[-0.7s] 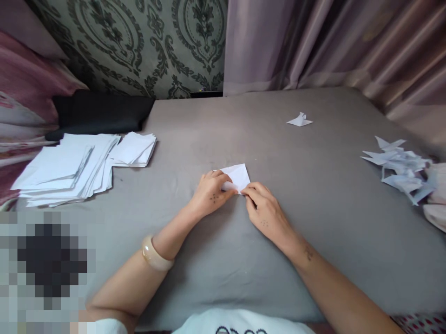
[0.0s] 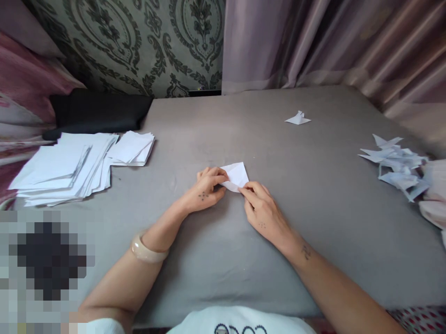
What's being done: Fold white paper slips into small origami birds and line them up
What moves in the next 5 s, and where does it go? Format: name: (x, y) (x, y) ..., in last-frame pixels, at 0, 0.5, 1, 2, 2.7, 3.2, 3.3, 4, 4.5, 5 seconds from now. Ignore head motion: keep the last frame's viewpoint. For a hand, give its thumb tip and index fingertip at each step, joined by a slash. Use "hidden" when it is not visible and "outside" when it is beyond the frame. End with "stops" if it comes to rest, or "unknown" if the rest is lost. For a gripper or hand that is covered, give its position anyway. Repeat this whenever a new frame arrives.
left hand: (224, 189)/(231, 187) (224, 186)/(232, 186) (234, 186)/(234, 177) (232, 198)/(245, 194) (223, 197)/(233, 198) (225, 196)/(232, 198) (227, 195)/(232, 198) (229, 190)/(236, 189) (236, 192)/(235, 193) (238, 184)/(236, 183)
right hand: (250, 198)/(234, 190) (251, 199)/(235, 190) (251, 200)/(234, 194) (257, 193)/(256, 195) (243, 201)/(235, 193) (252, 201)/(244, 199) (254, 199)/(249, 201) (251, 188)/(242, 187) (251, 197)/(248, 193) (253, 190)/(251, 194)

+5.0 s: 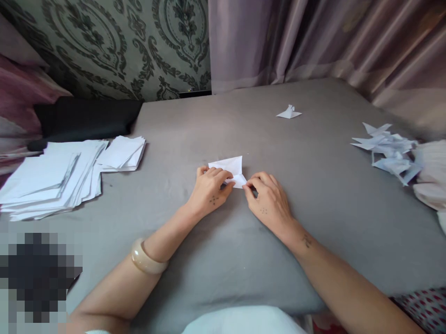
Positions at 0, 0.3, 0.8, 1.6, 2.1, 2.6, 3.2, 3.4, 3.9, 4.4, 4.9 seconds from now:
left hand: (232, 181)/(231, 180) (233, 181)/(232, 179) (233, 183)/(233, 172) (229, 180)/(225, 161) (229, 190)/(237, 190) (232, 195)/(241, 191) (227, 193)/(249, 190) (226, 193)/(251, 190) (226, 186)/(235, 173) (232, 192)/(232, 195) (232, 186)/(231, 184)
right hand: (248, 185)/(246, 190) (247, 186)/(248, 189) (252, 189)/(238, 188) (251, 196)/(235, 191) (256, 198)/(240, 195) (263, 190)/(253, 190) (262, 187)/(252, 186) (260, 185)/(252, 184) (249, 186)/(247, 187) (256, 191)/(248, 194) (251, 189)/(251, 192)

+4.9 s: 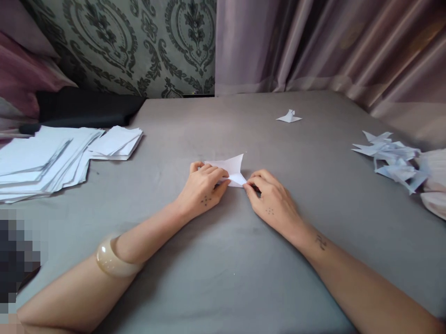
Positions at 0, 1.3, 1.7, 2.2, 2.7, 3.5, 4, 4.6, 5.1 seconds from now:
left hand: (228, 180)/(227, 180) (212, 181)/(228, 168) (227, 178)/(227, 166) (229, 188)/(239, 189) (226, 188)/(248, 190) (225, 193)/(229, 198) (222, 184)/(230, 181) (229, 188)/(228, 191) (232, 185)/(226, 192)
right hand: (248, 186)/(247, 189) (250, 194)/(237, 190) (250, 196)/(234, 188) (262, 189)/(249, 193) (264, 183)/(254, 184) (246, 183)/(248, 180) (245, 185)/(247, 186) stops

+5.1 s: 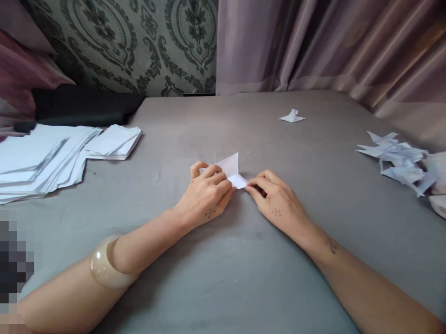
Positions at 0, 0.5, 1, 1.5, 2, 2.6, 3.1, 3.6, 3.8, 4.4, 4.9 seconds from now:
left hand: (234, 186)/(228, 194) (234, 181)/(228, 190) (234, 182)/(230, 187) (232, 183)/(225, 187) (224, 195)/(226, 189) (233, 184)/(227, 174) (233, 189)/(238, 189) (231, 192)/(242, 192) (230, 192)/(244, 191) (232, 190)/(251, 189) (223, 178)/(232, 167)
right hand: (249, 188)/(248, 188) (250, 185)/(250, 188) (263, 182)/(257, 182) (256, 193)/(238, 189) (257, 195)/(238, 192) (255, 195)/(236, 190) (258, 197)/(238, 195) (269, 188)/(257, 190) (268, 185)/(256, 185) (268, 184)/(257, 185) (254, 187)/(246, 181)

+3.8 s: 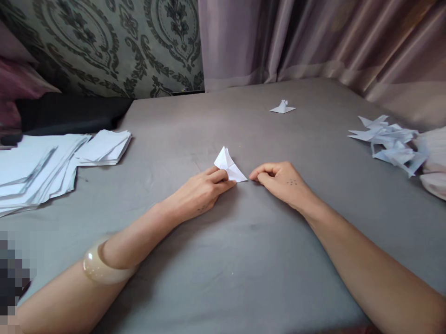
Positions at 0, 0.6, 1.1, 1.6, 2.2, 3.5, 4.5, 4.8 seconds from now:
white folded origami paper: (229, 166) (230, 167) (228, 166) (229, 166) (228, 167) (230, 172) (230, 179) (232, 186)
left hand: (223, 188)/(238, 185) (225, 185)/(244, 182) (214, 174)/(222, 163) (216, 168)/(226, 163) (220, 165)/(232, 166) (224, 174)/(224, 168) (227, 177)/(227, 178) (231, 181)/(229, 182)
right hand: (261, 177)/(250, 179) (260, 176)/(250, 179) (246, 180)/(239, 176) (244, 183)/(231, 171) (247, 170)/(250, 153) (240, 175)/(239, 166) (240, 177)/(233, 176) (242, 180)/(234, 183)

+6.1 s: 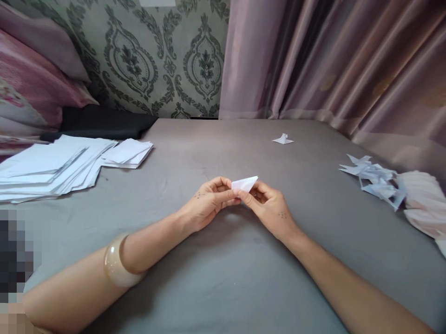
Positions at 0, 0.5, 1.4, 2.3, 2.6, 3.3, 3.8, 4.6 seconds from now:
white folded origami paper: (244, 186) (244, 191) (240, 191) (228, 187) (229, 180) (228, 192) (229, 189) (228, 188)
left hand: (242, 191)/(231, 189) (245, 193)/(240, 196) (239, 191)/(237, 197) (221, 188)/(225, 188) (222, 182)/(223, 183) (221, 193)/(225, 189) (222, 185)/(224, 188) (222, 185)/(221, 189)
right hand: (239, 193)/(237, 189) (244, 192)/(241, 194) (252, 182)/(242, 188) (233, 187)/(231, 190) (237, 182)/(234, 183) (237, 196)/(230, 190) (238, 184)/(232, 189) (233, 184)/(234, 189)

